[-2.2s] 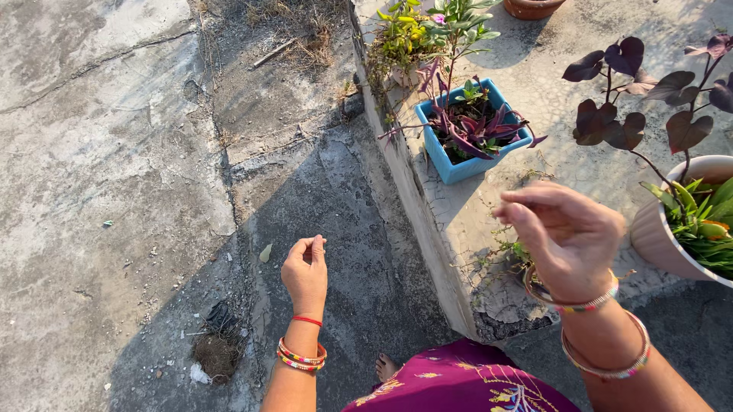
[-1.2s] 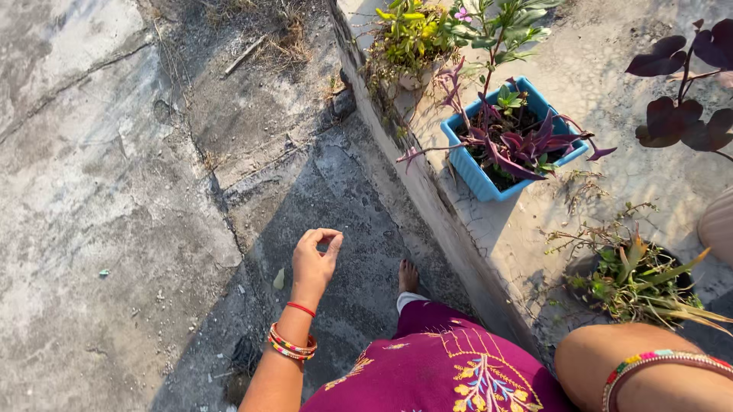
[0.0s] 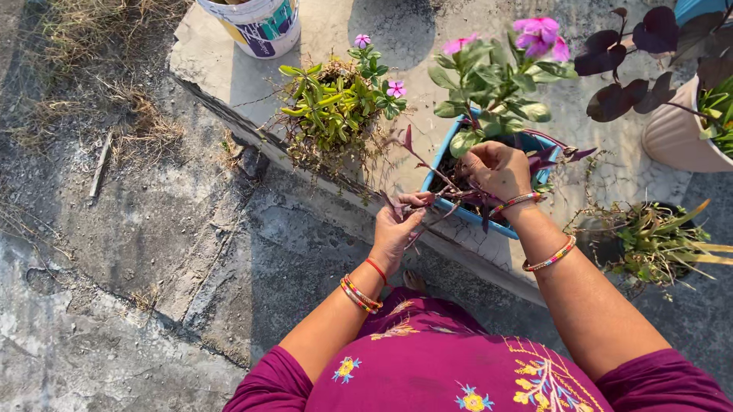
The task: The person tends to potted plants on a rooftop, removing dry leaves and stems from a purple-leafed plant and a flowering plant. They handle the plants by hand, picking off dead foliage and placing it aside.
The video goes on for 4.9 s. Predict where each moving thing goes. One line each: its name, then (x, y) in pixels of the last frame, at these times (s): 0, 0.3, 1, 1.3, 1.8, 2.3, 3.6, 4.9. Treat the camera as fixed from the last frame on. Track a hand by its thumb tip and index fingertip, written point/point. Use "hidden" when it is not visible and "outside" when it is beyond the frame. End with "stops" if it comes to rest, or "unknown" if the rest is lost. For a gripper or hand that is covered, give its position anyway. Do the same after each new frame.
purple-leafed trailing plant: (464, 197) (489, 195) (526, 181) (566, 170) (615, 129) (584, 130) (557, 133) (549, 136)
left hand: (422, 212)/(420, 204) (415, 199)/(420, 192) (379, 220)/(386, 216) (371, 210)/(376, 205) (413, 218)/(418, 207) (411, 219)/(421, 204) (420, 216)/(429, 201) (421, 217)/(433, 204)
right hand: (468, 156)/(467, 156) (500, 168)/(498, 167) (515, 198)/(510, 193) (491, 184)/(490, 178) (470, 188)/(471, 182) (465, 195)/(465, 187) (441, 217)/(433, 210) (435, 218)/(428, 216)

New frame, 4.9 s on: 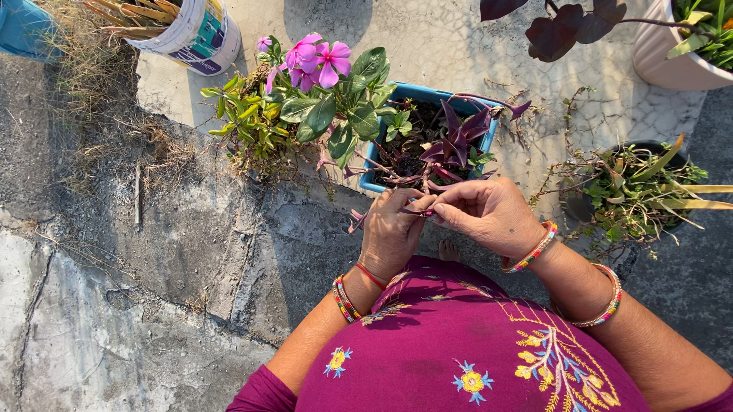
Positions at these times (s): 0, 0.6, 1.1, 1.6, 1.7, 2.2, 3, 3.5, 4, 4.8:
left hand: (427, 211)/(436, 195) (420, 206)/(423, 204) (427, 213)/(436, 199) (427, 208)/(436, 196) (428, 208)/(437, 194) (419, 210)/(433, 204) stops
right hand: (441, 211)/(434, 209) (448, 211)/(449, 199) (452, 209)/(448, 203) (456, 204)/(448, 200) (456, 205)/(451, 197) (447, 219)/(445, 207) (460, 216)/(448, 208) (451, 217)/(450, 209) (458, 210)/(449, 206) (467, 215)/(451, 208)

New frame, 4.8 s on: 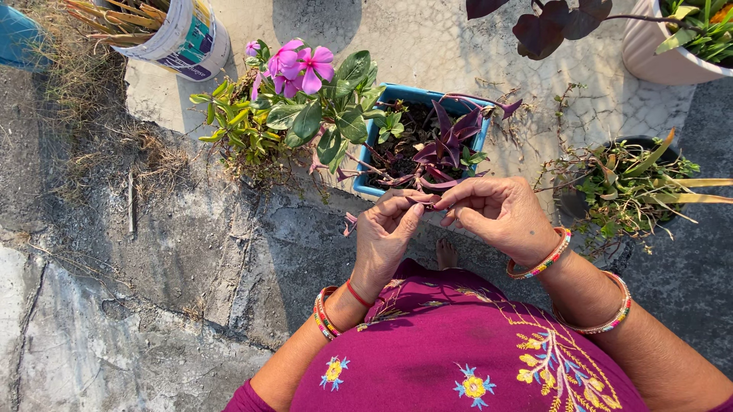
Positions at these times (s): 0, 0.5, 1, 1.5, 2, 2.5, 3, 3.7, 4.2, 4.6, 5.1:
purple-leafed trailing plant: (436, 164) (436, 163) (438, 162) (435, 163) (438, 161) (463, 154) (485, 156) (515, 191) stops
left hand: (420, 208)/(430, 201) (416, 209)/(427, 202) (414, 205)/(423, 201) (415, 206)/(424, 203) (413, 204)/(424, 201) (398, 209)/(409, 205) (384, 206)/(394, 190) (337, 192)/(344, 177) (346, 194)/(353, 180) (377, 187)/(379, 175) (441, 151)/(436, 145)
right hand: (458, 210)/(442, 205) (457, 216)/(445, 203) (456, 224)/(431, 204) (458, 223)/(433, 205) (471, 203)/(455, 183) (478, 220)/(463, 191) (487, 196)/(503, 188) (538, 120)/(556, 134) (526, 120)/(527, 118) (586, 105)/(593, 105) (504, 150)/(490, 134)

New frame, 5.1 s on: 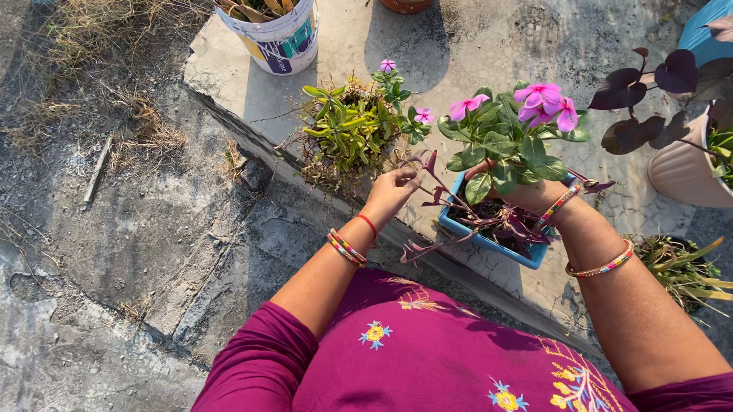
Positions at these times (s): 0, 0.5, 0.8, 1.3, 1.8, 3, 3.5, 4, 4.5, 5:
purple-leafed trailing plant: (504, 222) (489, 204) (487, 200) (490, 205) (495, 210) (472, 213) stops
small dark dry leaf piece: hidden hidden hidden hidden hidden hidden hidden hidden (487, 153) (490, 117)
left hand: (419, 180)/(415, 174) (443, 201)/(447, 189) (450, 209)/(453, 199) (451, 215)/(459, 202) (446, 208)/(443, 199) (452, 203)/(445, 182) (402, 200)/(399, 190) (401, 199)/(400, 193) (377, 208)/(377, 203) (377, 208)/(379, 195)
right hand: (476, 191)/(467, 175) (503, 180)/(495, 164) (501, 175)/(490, 155) (496, 177)/(486, 166) (489, 181)/(486, 166) (549, 200)/(561, 192) (436, 205)/(435, 205) (441, 191)/(428, 184) (480, 165)/(481, 153) (467, 213)/(468, 200)

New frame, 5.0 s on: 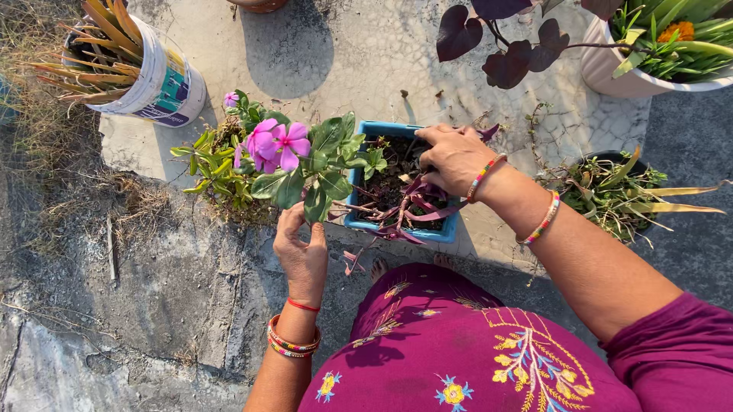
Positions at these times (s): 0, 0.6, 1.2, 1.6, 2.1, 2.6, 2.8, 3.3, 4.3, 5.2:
left hand: (320, 220)/(314, 207) (312, 222)/(317, 209) (302, 227)/(309, 219) (305, 225)/(312, 214) (308, 226)/(313, 217) (312, 228)/(317, 218) (315, 232)/(320, 219) (317, 230)/(323, 219) (318, 228)/(325, 218) (318, 221)/(322, 209)
right hand: (425, 184)/(421, 168) (390, 149)/(381, 141) (378, 143)/(372, 135) (375, 143)/(371, 134) (374, 140)/(371, 131) (374, 131)/(375, 121) (379, 128)/(384, 109) (383, 122)/(386, 109) (383, 123)/(387, 111) (393, 112)/(404, 94)

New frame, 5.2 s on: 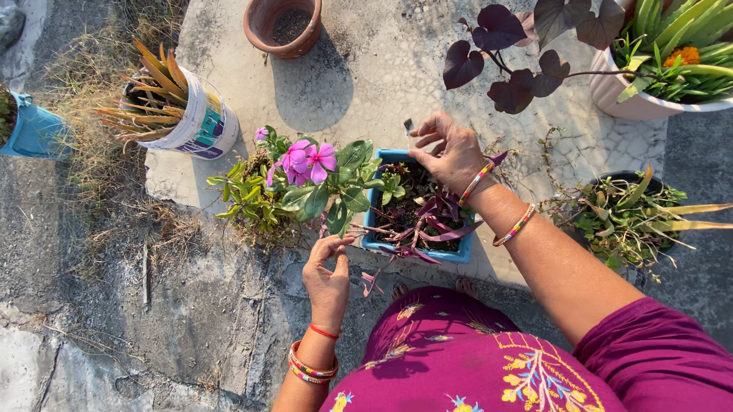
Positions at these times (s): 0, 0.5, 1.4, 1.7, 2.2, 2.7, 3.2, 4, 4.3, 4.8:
purple-leafed trailing plant: (429, 217) (429, 217) (463, 216) (465, 215) (464, 218) (468, 217) (469, 217) (480, 217) (488, 223) (480, 222)
left hand: (345, 249)/(348, 238) (378, 236)/(381, 215) (422, 271)/(440, 244) (416, 270)/(444, 245) (419, 271)/(444, 247) (416, 265)/(437, 248) (414, 265)/(425, 252) (444, 223)/(468, 208) (487, 178)/(483, 172) (470, 184)/(473, 177)
right hand: (414, 149)/(424, 134) (515, 181)/(533, 158) (491, 169)/(491, 154) (519, 167)/(506, 141) (528, 156)/(508, 149) (497, 167)/(504, 161) (505, 161)/(503, 155) (514, 166)/(508, 165) (496, 172)/(496, 169) (481, 150)/(472, 155)

